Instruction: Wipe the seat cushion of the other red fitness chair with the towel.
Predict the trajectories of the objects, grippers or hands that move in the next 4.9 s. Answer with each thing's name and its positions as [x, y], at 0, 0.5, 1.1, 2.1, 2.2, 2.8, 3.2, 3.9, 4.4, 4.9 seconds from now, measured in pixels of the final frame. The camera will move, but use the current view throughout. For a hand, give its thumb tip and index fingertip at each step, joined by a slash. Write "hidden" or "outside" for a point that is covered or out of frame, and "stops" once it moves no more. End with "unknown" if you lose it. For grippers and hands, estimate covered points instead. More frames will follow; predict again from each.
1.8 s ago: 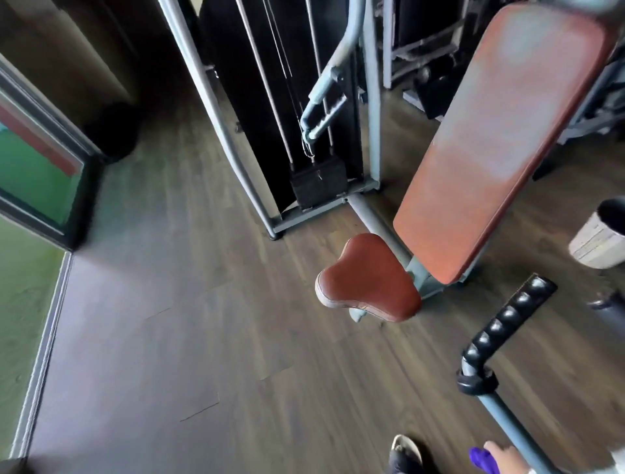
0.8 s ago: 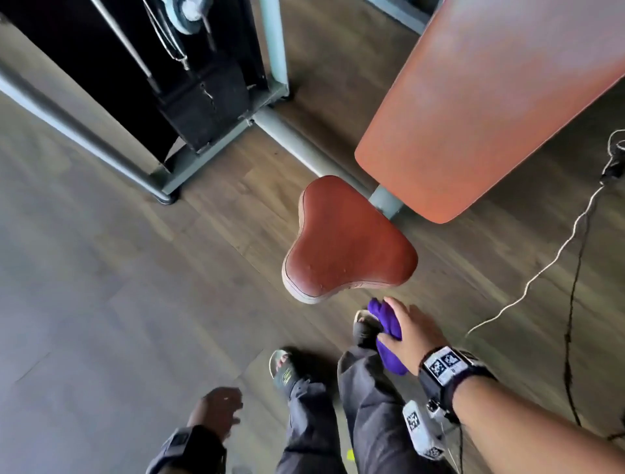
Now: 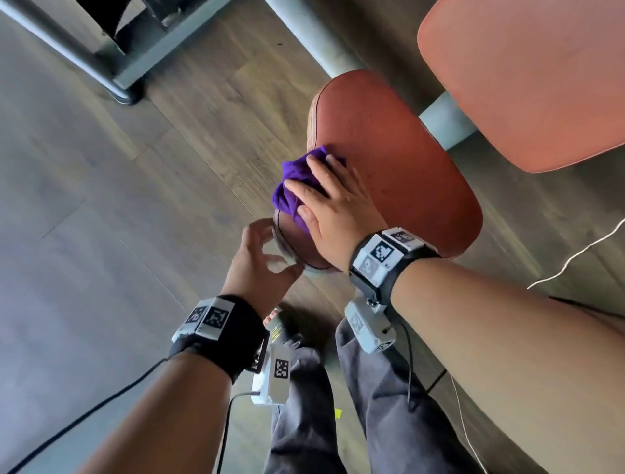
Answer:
purple towel: [301, 183] [419, 181] [433, 161] [307, 176] [308, 172] [298, 172] [287, 243] [339, 225] [425, 228] [388, 213]
left hand: [303, 268]/[278, 227] [281, 182]/[290, 188] [276, 192]/[293, 195] [270, 194]/[284, 206] [269, 197]/[284, 202] [279, 242]/[299, 239] [293, 267]/[302, 255] [295, 269]/[296, 267] [275, 228]/[297, 232] [271, 202]/[290, 209]
right hand: [305, 206]/[292, 183] [421, 194]/[422, 167] [424, 185]/[432, 156] [302, 216]/[293, 189] [307, 208]/[296, 185] [294, 205]/[282, 184] [304, 276]/[288, 265] [334, 255]/[332, 219] [429, 236]/[430, 204] [400, 233]/[388, 205]

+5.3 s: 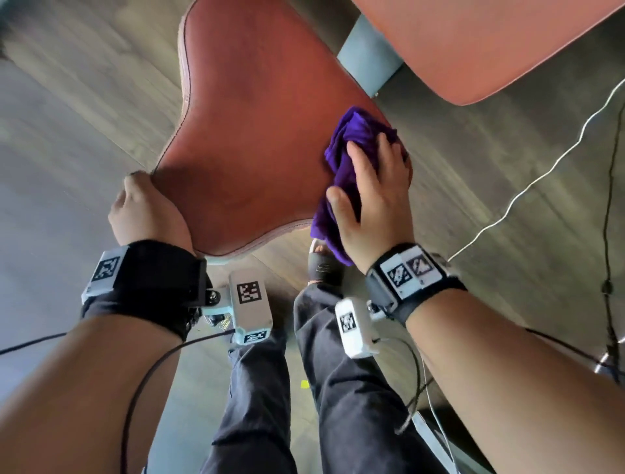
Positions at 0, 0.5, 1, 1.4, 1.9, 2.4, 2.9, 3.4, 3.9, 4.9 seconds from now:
purple towel: [350, 161] [352, 135] [334, 123] [323, 100] [258, 39] [251, 67] [200, 93] [177, 52] [165, 104] [165, 32]
left hand: [139, 204]/[135, 182] [136, 188]/[161, 220] [129, 186]/[162, 218] [130, 185]/[162, 219] [129, 185]/[154, 217] [126, 181]/[148, 218] [125, 184]/[158, 214] [129, 193]/[151, 218] [127, 198]/[171, 202] [136, 200]/[173, 202]
right hand: [338, 186]/[354, 148] [343, 119]/[363, 77] [323, 96]/[342, 57] [305, 78]/[324, 39] outside [227, 111]/[257, 48] [207, 159]/[197, 101] [184, 90]/[177, 64] [152, 111]/[173, 109] [170, 38]/[165, 14]

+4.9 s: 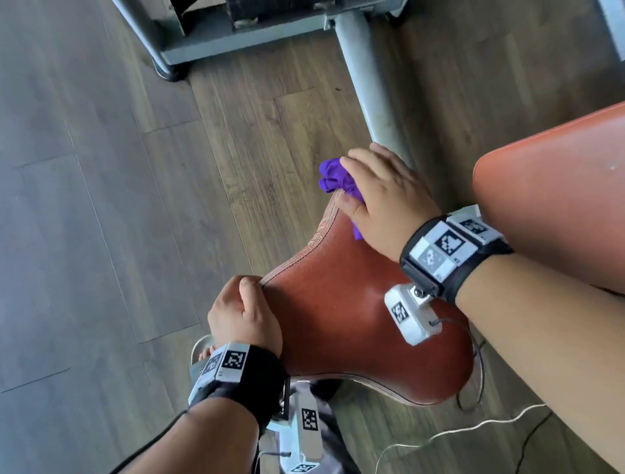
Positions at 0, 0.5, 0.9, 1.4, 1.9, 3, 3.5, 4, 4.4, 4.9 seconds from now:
purple towel: [340, 181] [395, 172] [367, 175] [418, 208] [442, 289] [425, 387] [440, 335] [443, 279] [334, 279] [304, 285]
left hand: [243, 284]/[265, 294] [242, 281]/[264, 291] [244, 282]/[263, 291] [235, 293]/[246, 281] [235, 288]/[249, 288] [236, 288]/[238, 287] unknown
right hand: [344, 192]/[344, 165] [399, 166]/[408, 163] [373, 163]/[368, 157] [418, 200]/[429, 201] [451, 273]/[452, 282] [451, 378]/[454, 383] [379, 367]/[419, 337] [432, 289]/[467, 270] [306, 356]/[324, 297] [273, 363]/[297, 297]

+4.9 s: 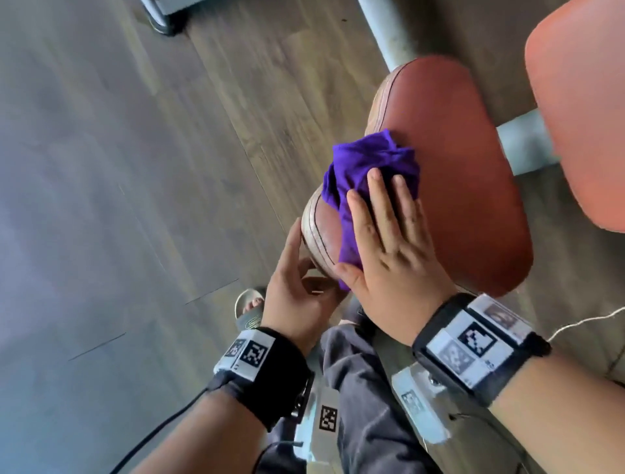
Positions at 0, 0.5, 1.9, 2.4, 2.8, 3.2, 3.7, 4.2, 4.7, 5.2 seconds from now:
purple towel: [364, 181] [310, 187] [365, 96] [343, 177] [498, 210] [379, 204] [392, 196] [512, 204] [459, 100] [405, 118]
left hand: [350, 282]/[312, 214] [356, 287]/[339, 268] [349, 274]/[316, 229] [312, 235]/[309, 220] [317, 231]/[314, 211] [314, 230]/[316, 209] [306, 230]/[314, 201] [342, 164]/[347, 155] [334, 163]/[341, 159] [333, 167]/[342, 164]
right hand: [341, 264]/[357, 196] [313, 248]/[297, 208] [368, 112]/[365, 76] [327, 243]/[342, 191] [472, 251]/[493, 224] [373, 276]/[383, 227] [363, 266]/[384, 221] [510, 236]/[524, 202] [454, 144]/[463, 100] [410, 157]/[414, 116]

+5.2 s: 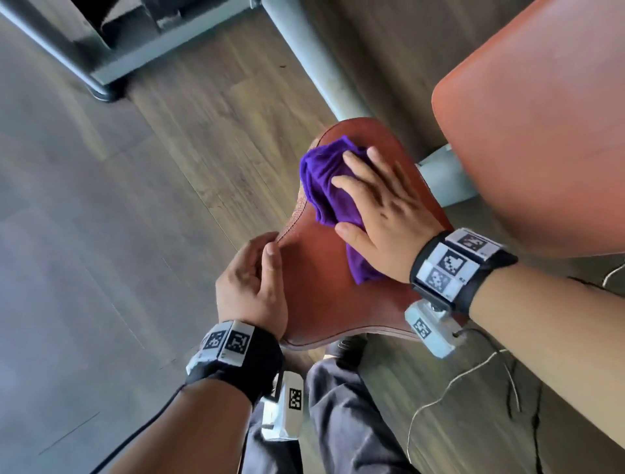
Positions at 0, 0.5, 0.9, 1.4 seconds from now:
purple towel: [332, 186] [318, 155] [300, 194] [387, 172]
left hand: [268, 246]/[279, 237] [252, 250]/[268, 250] stops
right hand: [342, 222]/[342, 180] [329, 175]/[313, 145] [309, 209]/[290, 188] [377, 178]/[400, 148]

